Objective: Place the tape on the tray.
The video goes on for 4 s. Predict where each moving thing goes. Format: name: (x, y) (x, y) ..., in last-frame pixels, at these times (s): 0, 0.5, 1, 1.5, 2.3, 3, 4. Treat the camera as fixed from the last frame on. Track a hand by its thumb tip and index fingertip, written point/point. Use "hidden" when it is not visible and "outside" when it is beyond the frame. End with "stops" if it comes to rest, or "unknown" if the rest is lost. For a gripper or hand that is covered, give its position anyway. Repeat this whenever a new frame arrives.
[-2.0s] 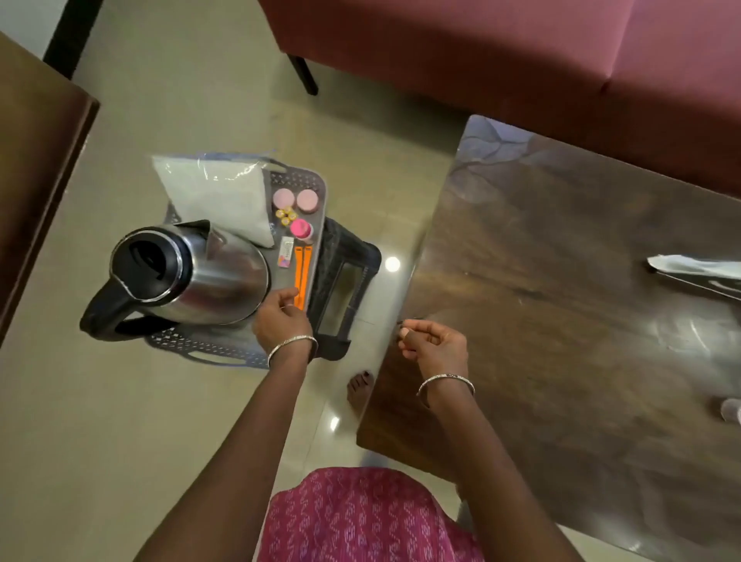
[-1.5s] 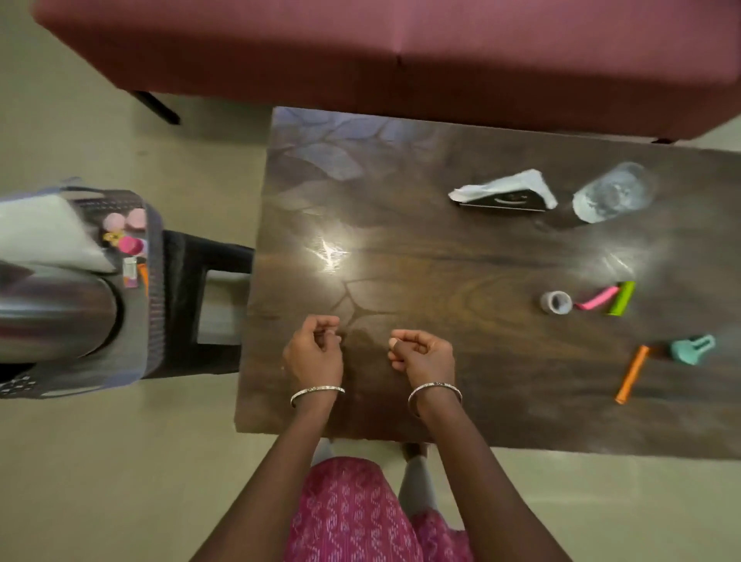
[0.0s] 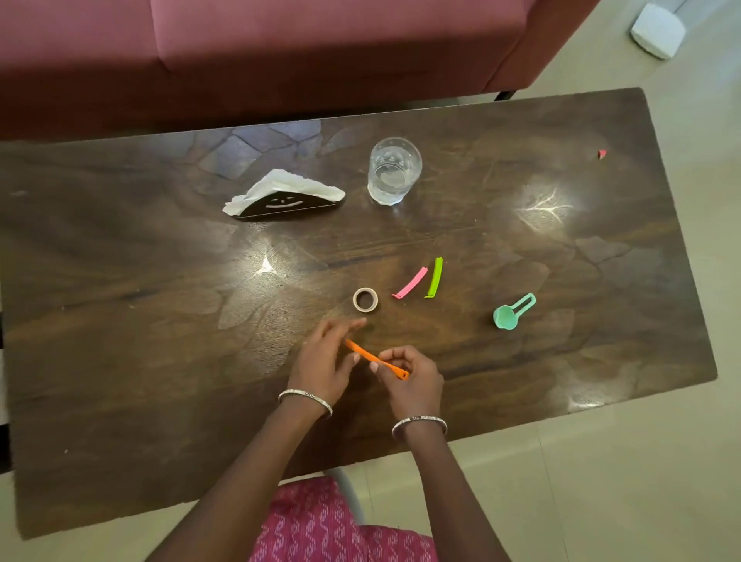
orange bag clip: (376, 359) (312, 328) (235, 344) outside outside outside outside
small roll of tape: (365, 300) (365, 299) (316, 319) (106, 371) outside outside outside
left hand: (357, 357)/(365, 325) (314, 338)/(313, 341) (253, 356)/(247, 350) (48, 421)/(31, 408) outside outside outside
right hand: (373, 366)/(380, 362) (361, 315)/(372, 284) (303, 333)/(307, 303) (90, 394)/(88, 362) outside outside outside

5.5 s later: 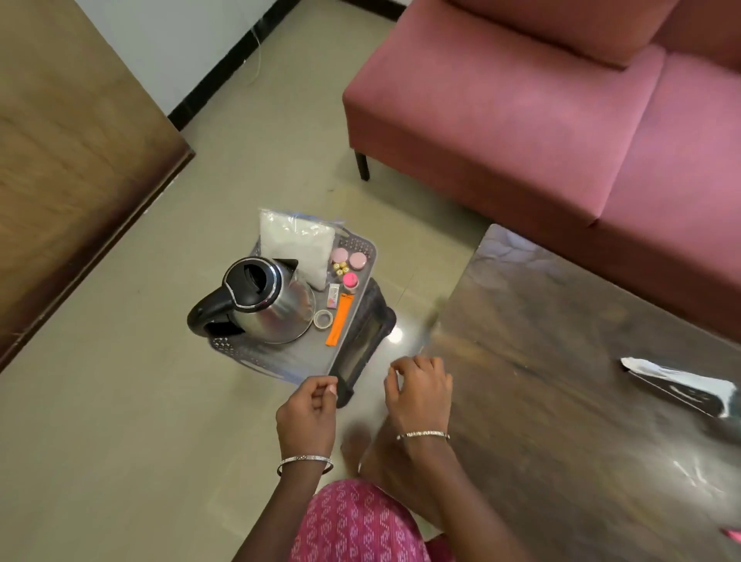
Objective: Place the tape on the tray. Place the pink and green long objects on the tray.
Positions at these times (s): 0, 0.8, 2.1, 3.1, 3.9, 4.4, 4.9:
pink bag clip: (733, 535) (733, 535) outside outside outside outside outside
left hand: (330, 388)/(338, 381) outside outside/(739, 518) outside outside outside outside
right hand: (394, 372)/(394, 373) outside outside outside outside outside outside

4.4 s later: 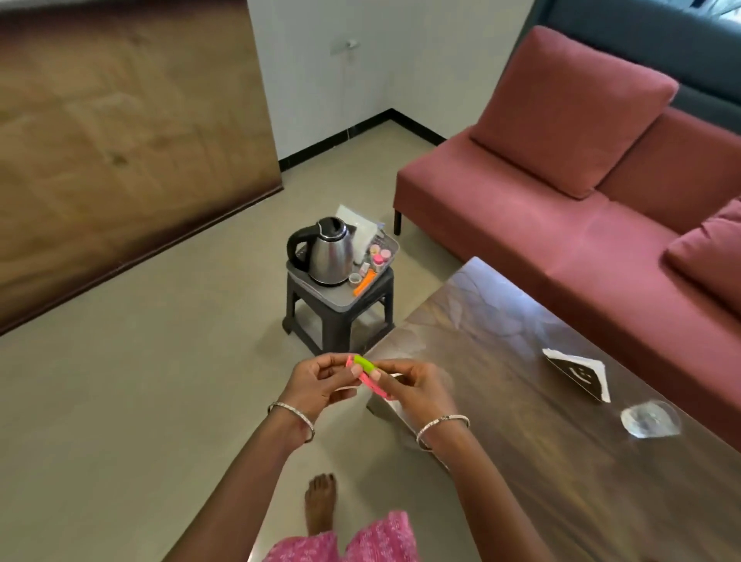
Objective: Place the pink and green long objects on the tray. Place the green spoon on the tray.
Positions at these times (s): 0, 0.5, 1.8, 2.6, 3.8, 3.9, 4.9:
pink bag clip: (368, 380) (317, 325) (344, 288) stops
lime green bag clip: (369, 369) (324, 322) (349, 290) (346, 289) stops
left hand: (359, 367)/(360, 361) (313, 309)/(314, 308) (320, 273)/(323, 274) (322, 275)/(325, 275) (499, 409)/(506, 411) (537, 434)/(545, 439) (651, 555)/outside
right hand: (367, 370)/(363, 364) (310, 320)/(317, 310) (338, 281)/(345, 289) (343, 283)/(344, 285) (551, 470)/(555, 461) (585, 504)/(591, 495) outside

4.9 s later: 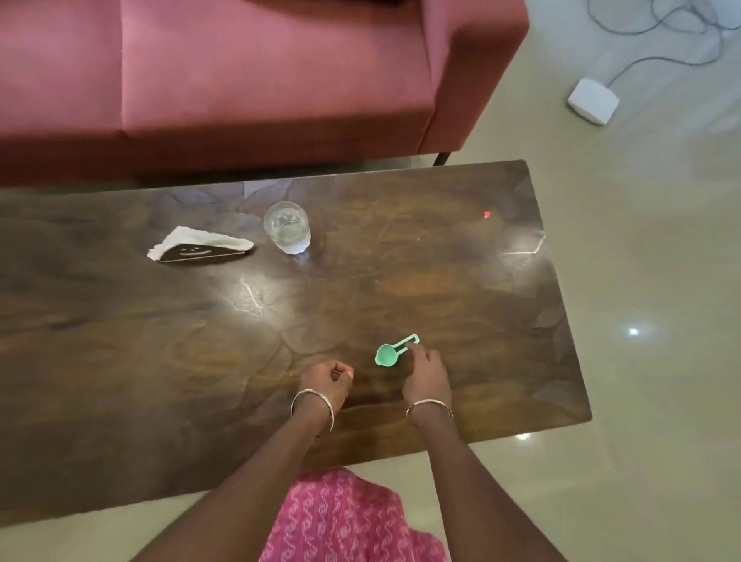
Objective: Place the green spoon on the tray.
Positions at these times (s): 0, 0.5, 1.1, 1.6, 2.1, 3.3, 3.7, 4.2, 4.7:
mint green measuring spoon: (394, 351) (388, 355) (255, 420) outside outside outside outside outside outside
left hand: (344, 377)/(353, 379) (334, 377)/(338, 378) (253, 398)/(253, 399) outside outside outside outside outside outside
right hand: (418, 381)/(409, 345) (389, 366)/(395, 362) (265, 422)/(253, 427) outside outside outside outside outside outside

